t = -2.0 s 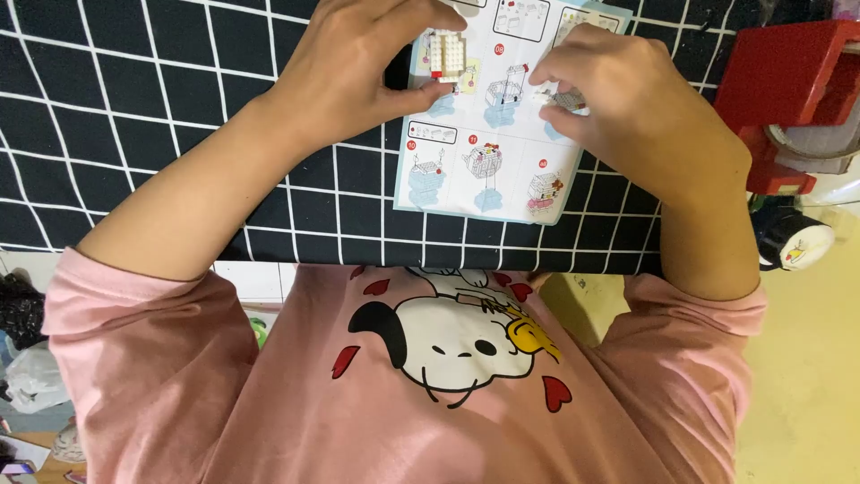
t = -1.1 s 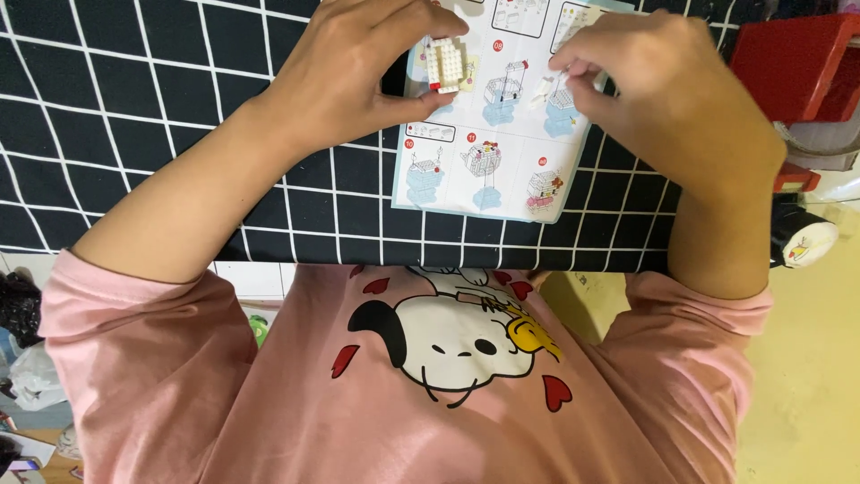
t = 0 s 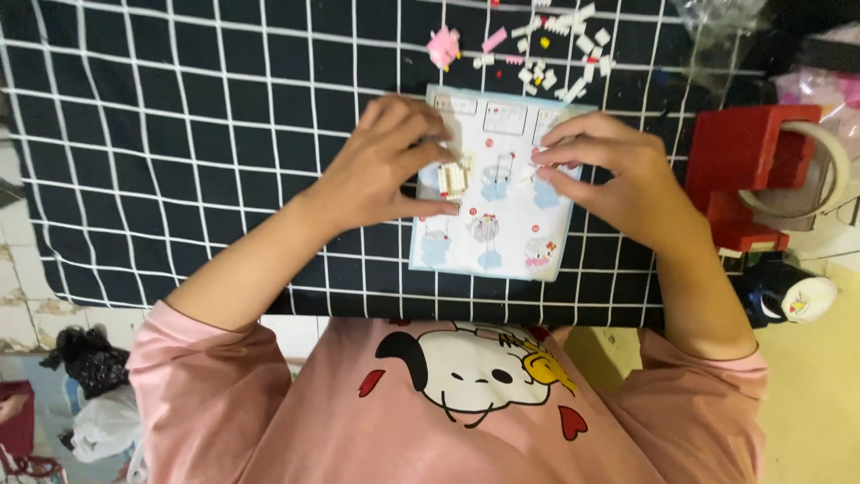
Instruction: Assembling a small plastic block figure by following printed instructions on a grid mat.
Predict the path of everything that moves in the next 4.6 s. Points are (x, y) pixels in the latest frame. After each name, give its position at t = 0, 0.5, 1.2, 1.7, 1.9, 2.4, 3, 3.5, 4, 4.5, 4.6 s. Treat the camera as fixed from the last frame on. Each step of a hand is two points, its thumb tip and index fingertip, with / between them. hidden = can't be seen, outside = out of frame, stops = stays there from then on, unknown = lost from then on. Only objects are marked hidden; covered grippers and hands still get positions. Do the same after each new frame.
small white brick: (529, 169) (522, 173) (502, 175) (487, 175) (491, 171) (518, 156) (512, 152) (475, 173) stops
left hand: (456, 213)/(454, 159) (457, 201)/(445, 162) (455, 198)/(455, 164) (454, 211)/(460, 165) (456, 207)/(454, 165) (449, 195)/(453, 159) (450, 197)/(453, 160) (456, 202)/(455, 163) stops
right hand: (539, 178)/(534, 163) (529, 179)/(521, 168) (503, 189)/(503, 173) (485, 188)/(486, 176) (498, 179)/(494, 182) (524, 164)/(523, 165) (518, 163)/(514, 166) (479, 178)/(480, 178) (479, 178)/(474, 179) (468, 184)/(466, 180) (472, 180)/(470, 174)

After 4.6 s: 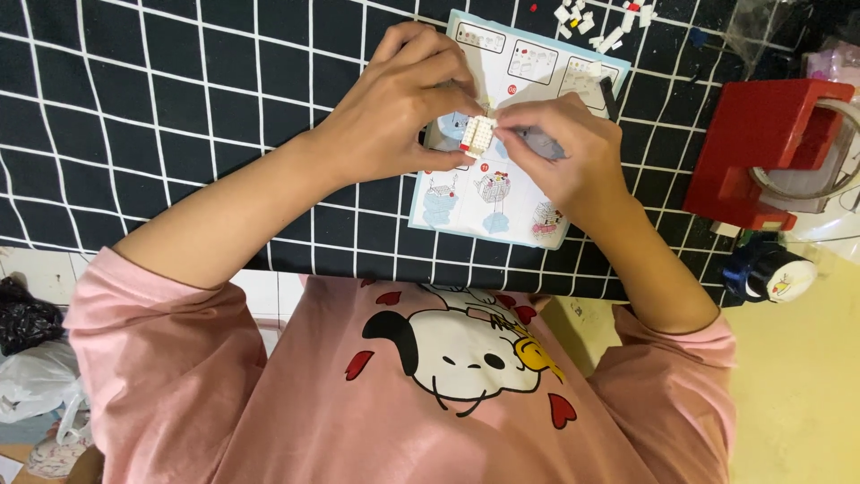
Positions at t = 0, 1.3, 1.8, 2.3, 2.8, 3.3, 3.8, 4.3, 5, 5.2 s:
left hand: (475, 160)/(478, 112) (475, 169)/(472, 118) (477, 171)/(470, 119) (478, 172)/(467, 120) (478, 164)/(480, 122) (476, 162)/(476, 122) (475, 165)/(475, 124) (473, 164)/(473, 125) (472, 146)/(480, 97) (471, 144)/(472, 87)
right hand: (498, 132)/(499, 125) (495, 138)/(502, 124) (494, 140)/(503, 119) (494, 142)/(502, 118) (490, 147)/(499, 124) (493, 146)/(501, 123) (497, 142)/(498, 124) (494, 141)/(498, 128) (565, 125)/(560, 114) (576, 126)/(559, 117)

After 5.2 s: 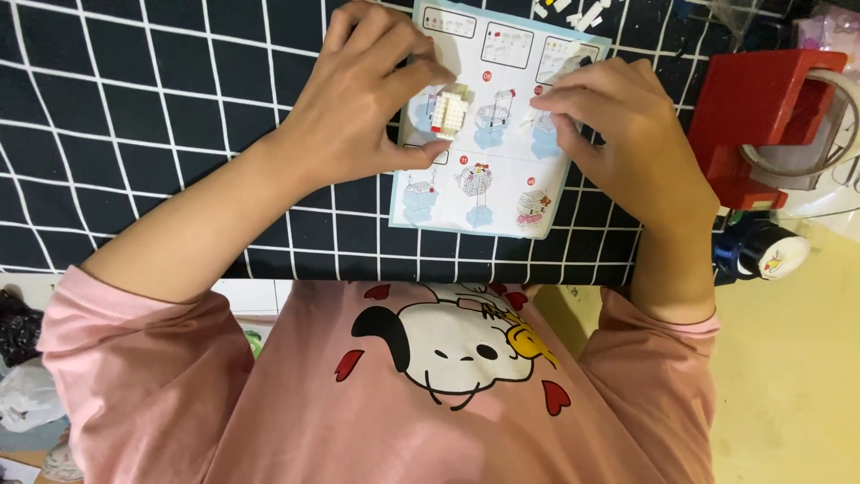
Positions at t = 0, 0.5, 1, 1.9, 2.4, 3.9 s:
small white brick: (532, 113) (558, 126) (571, 115) (553, 106) (546, 121) (461, 132)
right hand: (557, 112)/(539, 103) (559, 139)/(564, 130) (568, 121)/(582, 106) (575, 103)/(558, 102) (550, 128)/(548, 120) (472, 130)/(468, 139)

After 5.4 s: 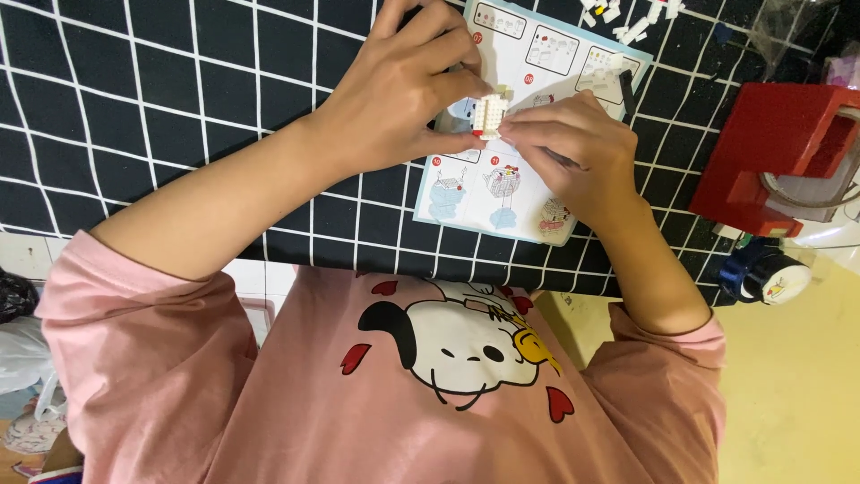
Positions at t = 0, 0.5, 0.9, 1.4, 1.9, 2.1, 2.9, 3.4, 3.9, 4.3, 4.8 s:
small white brick: (497, 130) (497, 131) (496, 129) (493, 128) (498, 129) (497, 130) (495, 130) (495, 128) (495, 130) (496, 131) (517, 131)
right hand: (505, 134)/(503, 138) (502, 136)/(504, 133) (501, 133)/(501, 136) (502, 130)/(497, 131) (502, 133)/(503, 122) (499, 135)/(505, 122) (502, 137)/(499, 130) (497, 139)/(503, 136) (497, 139)/(505, 137) (497, 141)/(502, 137) (567, 106)/(564, 105)

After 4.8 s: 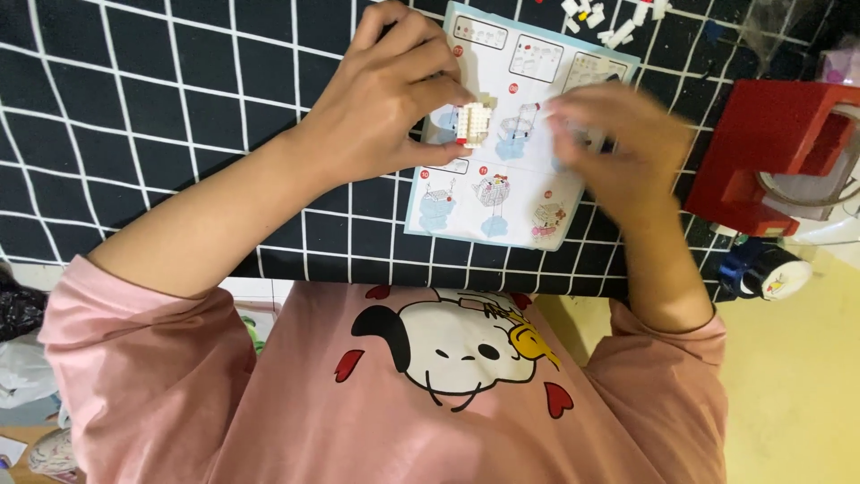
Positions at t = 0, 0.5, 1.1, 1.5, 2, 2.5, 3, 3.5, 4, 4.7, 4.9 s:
small white brick: (504, 139) (525, 139) (470, 139) (482, 127) (477, 128) (477, 127) (475, 127) hidden hidden hidden hidden
left hand: (474, 146)/(471, 95) (469, 137)/(473, 90) (457, 128)/(475, 84) (463, 139)/(470, 92) (463, 140)/(468, 89) (463, 140)/(470, 89) (464, 136)/(468, 89) (461, 134)/(469, 88) (467, 139)/(464, 89) (467, 146)/(465, 97) (461, 168)/(467, 100)
right hand: (553, 112)/(550, 112) (529, 147)/(533, 145) (472, 142)/(481, 138) (488, 125)/(491, 122) (485, 129)/(486, 127) (486, 126)/(488, 123) (484, 126)/(484, 120) (483, 130)/(479, 122) (494, 122)/(507, 105) (484, 125)/(509, 102) (606, 74)/(611, 73)

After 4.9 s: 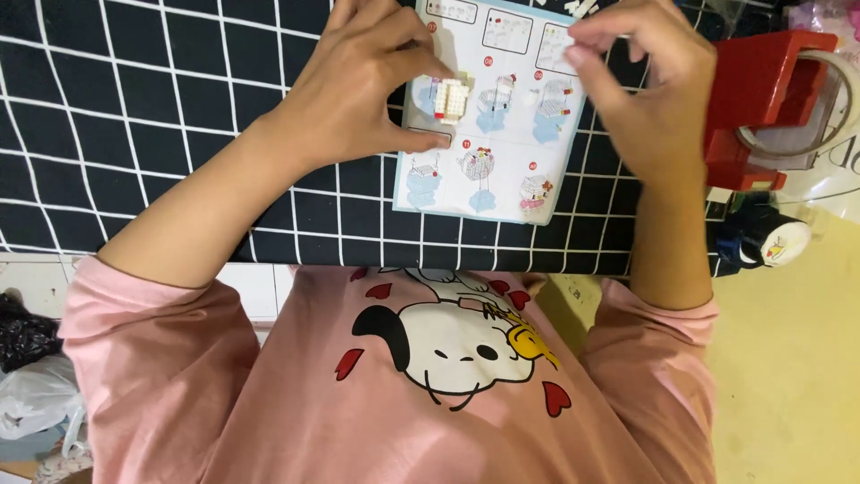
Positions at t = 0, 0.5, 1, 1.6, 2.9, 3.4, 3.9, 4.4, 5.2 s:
white block figure with red piece: (450, 100) (467, 104) (467, 104) (467, 104) (452, 84) stops
small white brick: hidden hidden hidden hidden hidden hidden (603, 47) (600, 46) (543, 96)
black stick-shaped brick tool: (585, 58) (585, 58) (585, 58) (585, 58) (578, 90) stops
left hand: (445, 145)/(445, 76) (483, 202)/(480, 145) (502, 225)/(492, 176) (440, 160)/(478, 54) (446, 140)/(460, 74) (442, 140)/(454, 83) (441, 137)/(444, 88) stops
right hand: (573, 40)/(576, 36) (609, 59)/(600, 42) (591, 42)/(582, 20) (564, 67)/(567, 53) (552, 96)/(522, 79) (611, 41)/(606, 42) (602, 50)/(606, 51) (600, 49)/(590, 55) (544, 105)/(519, 108)

